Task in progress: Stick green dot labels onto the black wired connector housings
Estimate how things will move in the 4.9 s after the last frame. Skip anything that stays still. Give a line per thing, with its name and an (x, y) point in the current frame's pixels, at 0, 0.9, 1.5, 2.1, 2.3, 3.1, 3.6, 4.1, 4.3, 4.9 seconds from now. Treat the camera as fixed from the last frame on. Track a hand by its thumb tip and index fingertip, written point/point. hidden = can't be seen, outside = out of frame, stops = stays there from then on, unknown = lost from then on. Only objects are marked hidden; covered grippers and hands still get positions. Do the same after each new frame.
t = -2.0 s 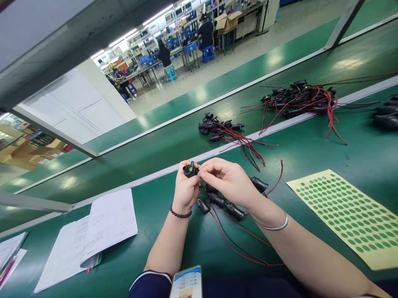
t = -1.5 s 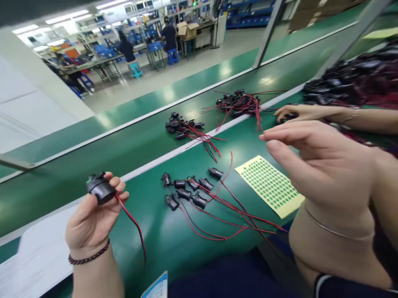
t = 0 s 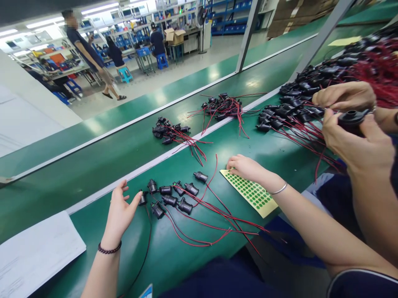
black wired connector housing: hidden hidden hidden hidden (165, 139) (122, 160) (95, 180) (102, 180) (102, 180) (119, 173)
yellow sheet of green dot labels: (250, 191) (249, 193) (248, 193) (253, 182) (253, 178) (246, 189) (245, 190) (244, 188) (243, 188) (225, 202)
left hand: (140, 191)/(126, 177) (146, 201)/(134, 187) (151, 184)/(144, 171) (168, 144)/(170, 135) (169, 144)/(170, 139) (125, 161)/(118, 158) (99, 184)/(88, 177) (107, 184)/(96, 177) (107, 184)/(96, 177) (115, 176)/(112, 170)

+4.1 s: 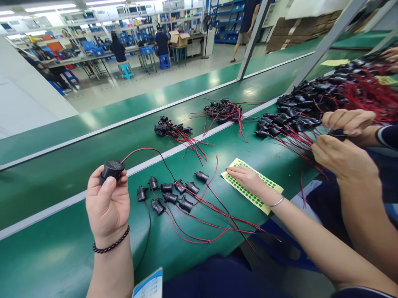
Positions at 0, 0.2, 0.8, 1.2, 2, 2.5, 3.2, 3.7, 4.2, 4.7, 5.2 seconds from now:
black wired connector housing: (111, 171) (111, 172) (126, 166) (122, 166) (131, 177) (127, 175) (133, 175) (138, 179) (140, 179) stops
yellow sheet of green dot labels: (251, 185) (251, 186) (242, 174) stops
green dot label: hidden hidden hidden hidden hidden (144, 167) (147, 168) (147, 174) (146, 176) (146, 179) (146, 179)
left hand: (116, 176)/(105, 168) (116, 176)/(104, 168) (122, 169)/(118, 163) (112, 164)/(121, 160) (146, 170)/(133, 166) (145, 170)/(132, 165) (147, 170)/(139, 165) (151, 172)/(139, 168) (149, 178)/(141, 171) stops
right hand: (233, 174)/(225, 174) (233, 174)/(225, 174) (233, 164)/(230, 167) (178, 153)/(176, 156) (147, 164)/(137, 170) (146, 164)/(142, 165) (145, 170)/(151, 173) (147, 171)/(153, 177) (147, 176)/(152, 178) (148, 177)/(150, 180) (151, 179)/(151, 181)

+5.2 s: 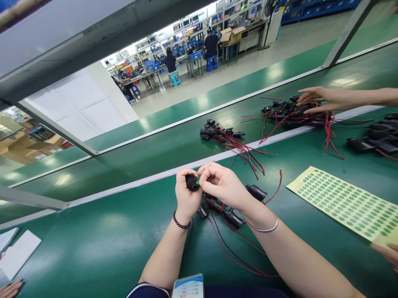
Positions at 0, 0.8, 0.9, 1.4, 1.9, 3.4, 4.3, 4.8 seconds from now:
green dot label: (198, 182) (198, 184) (197, 184) (197, 184) (198, 183) (197, 187) (193, 183) (187, 179)
right hand: (202, 183)/(203, 185) (200, 184)/(201, 183) (199, 184)/(201, 183) (199, 185)/(200, 182) (199, 185)/(199, 181) (195, 186)/(200, 175) (193, 183)/(202, 179) (192, 176)/(198, 181)

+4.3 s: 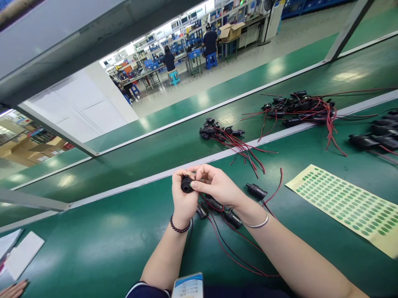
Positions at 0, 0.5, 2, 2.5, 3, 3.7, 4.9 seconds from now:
black wired connector housing: (187, 184) (184, 180) (190, 180) (173, 179) (173, 186) stops
left hand: (200, 179)/(191, 178) (202, 179)/(186, 174) (209, 185)/(193, 173) (182, 178)/(173, 174) (179, 184)/(172, 178) (176, 184)/(168, 178) (173, 185)/(167, 179)
right hand: (190, 184)/(200, 179) (190, 176)/(197, 181) (203, 168)/(207, 172) (277, 158)/(279, 159) (319, 176)/(312, 176) (304, 180)/(295, 176) (310, 178)/(305, 182)

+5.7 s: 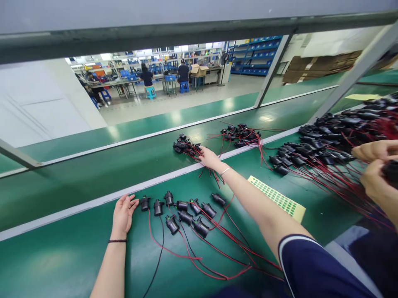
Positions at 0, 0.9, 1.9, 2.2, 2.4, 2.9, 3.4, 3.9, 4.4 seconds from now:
black wired connector housing: (198, 152) (164, 157) (151, 193) (149, 193) (150, 193) (147, 191) (148, 191) (153, 195) (158, 184)
green dot label: hidden hidden hidden hidden hidden hidden (166, 183) (169, 183) (175, 179)
left hand: (131, 193)/(130, 194) (152, 174)/(161, 174) (165, 187)/(156, 189) (165, 185)/(156, 186) (165, 185)/(156, 186) (164, 183)/(155, 186) (165, 184)/(156, 185) (170, 187)/(159, 189) (165, 184)/(160, 178)
right hand: (197, 154)/(198, 149) (165, 147)/(166, 136) (169, 185)/(160, 185) (171, 184)/(159, 181) (171, 184)/(158, 181) (170, 187)/(159, 183) (168, 184)/(170, 184) (170, 182)/(174, 186) (175, 176)/(178, 182)

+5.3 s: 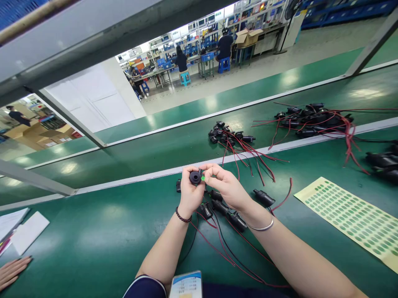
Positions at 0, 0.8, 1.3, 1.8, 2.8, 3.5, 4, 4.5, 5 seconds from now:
left hand: (204, 178)/(197, 172) (204, 180)/(199, 175) (203, 180)/(198, 174) (206, 178)/(204, 175) (208, 177)/(200, 176) (212, 180)/(199, 175) (214, 179)/(200, 176) (207, 179)/(199, 175) (209, 184)/(199, 173)
right hand: (204, 176)/(207, 181) (204, 179)/(206, 183) (203, 180)/(205, 182) (203, 179)/(205, 172) (202, 183)/(203, 175) (204, 173)/(201, 169) (202, 179)/(202, 171) (199, 180)/(199, 171) (203, 177)/(199, 168)

